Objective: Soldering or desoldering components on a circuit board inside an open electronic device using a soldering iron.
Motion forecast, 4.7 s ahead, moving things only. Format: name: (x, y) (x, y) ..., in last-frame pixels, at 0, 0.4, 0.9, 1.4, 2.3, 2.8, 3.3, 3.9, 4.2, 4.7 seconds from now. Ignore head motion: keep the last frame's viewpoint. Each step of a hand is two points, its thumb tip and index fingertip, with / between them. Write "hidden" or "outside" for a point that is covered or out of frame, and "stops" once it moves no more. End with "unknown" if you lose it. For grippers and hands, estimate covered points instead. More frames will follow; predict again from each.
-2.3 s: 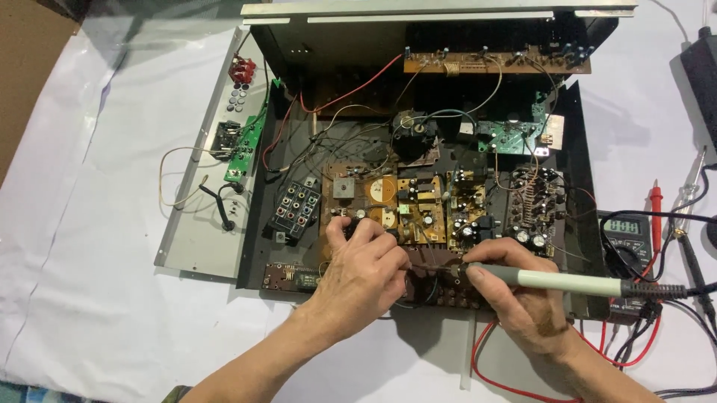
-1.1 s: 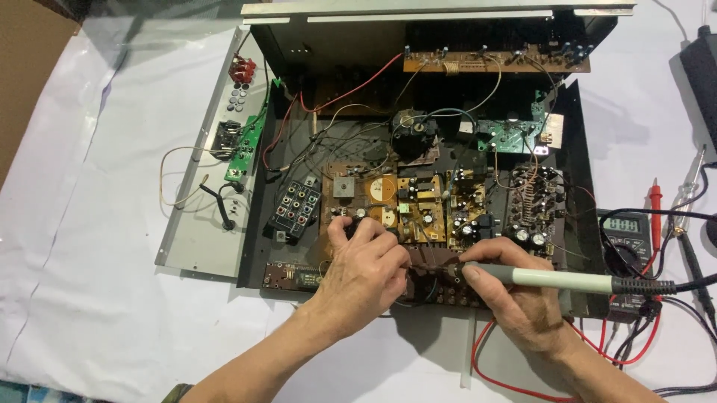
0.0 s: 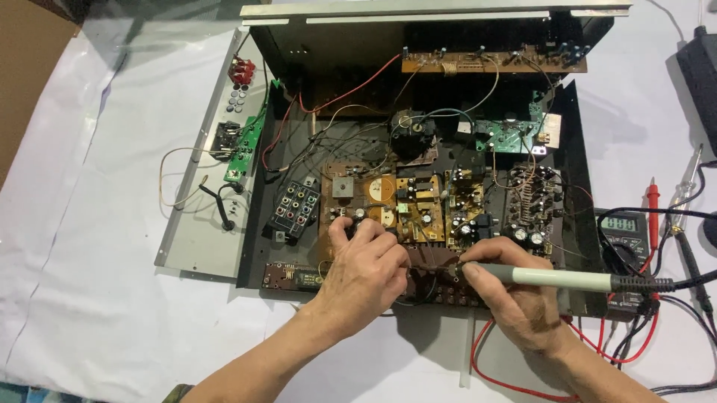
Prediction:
white and grey soldering iron: (540, 276) (540, 277) (541, 279) (542, 278) (538, 276) (542, 272) (541, 272) (546, 269) (543, 268) (544, 262)

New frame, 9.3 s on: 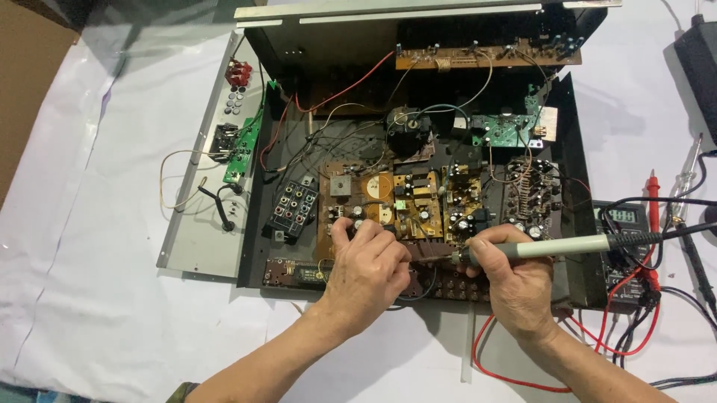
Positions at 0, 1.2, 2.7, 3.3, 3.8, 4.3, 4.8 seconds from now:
white and grey soldering iron: (542, 247) (541, 247) (528, 286) (545, 257) (540, 255) (537, 267) (526, 308)
right hand: (477, 242)/(471, 250) (474, 240)/(471, 247) (456, 267)/(459, 267) (478, 248)/(470, 251) (475, 248)/(469, 250) (468, 256)/(462, 258) (452, 280)/(452, 285)

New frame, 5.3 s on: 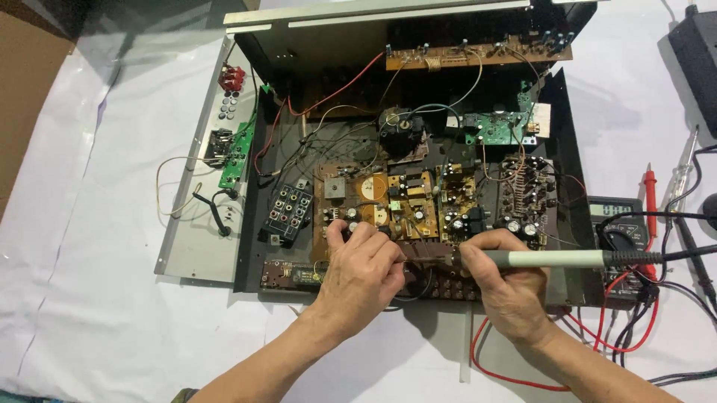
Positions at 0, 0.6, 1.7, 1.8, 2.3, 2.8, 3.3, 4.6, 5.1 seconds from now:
white and grey soldering iron: (537, 259) (538, 257) (529, 283) (539, 268) (537, 269) (532, 276) (494, 353) (536, 269) (533, 276)
right hand: (467, 250)/(464, 256) (472, 248)/(468, 256) (458, 269)/(455, 272) (470, 256)/(464, 253) (470, 257)/(464, 255) (463, 261)/(459, 266) (432, 300)/(439, 300) (470, 256)/(464, 260) (465, 261)/(459, 262)

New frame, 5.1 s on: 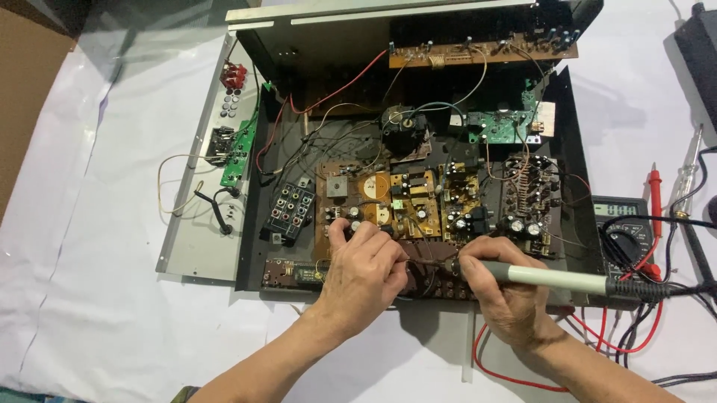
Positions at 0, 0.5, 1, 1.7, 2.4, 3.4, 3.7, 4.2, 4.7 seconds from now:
white and grey soldering iron: (537, 276) (543, 268) (537, 279) (528, 305) (540, 281) (531, 295) (529, 295) (531, 292) (532, 290)
left hand: (397, 255)/(394, 265) (397, 255)/(395, 264) (395, 254)/(393, 265) (398, 255)/(395, 266) (395, 256)/(395, 266) (396, 255)/(394, 266) (401, 260)/(396, 263) (378, 268)/(376, 270) (382, 264)/(376, 260)
right hand: (468, 261)/(462, 262) (477, 255)/(467, 256) (467, 260)/(462, 264) (457, 279)/(454, 287) (469, 263)/(464, 263) (458, 268)/(459, 273) stops

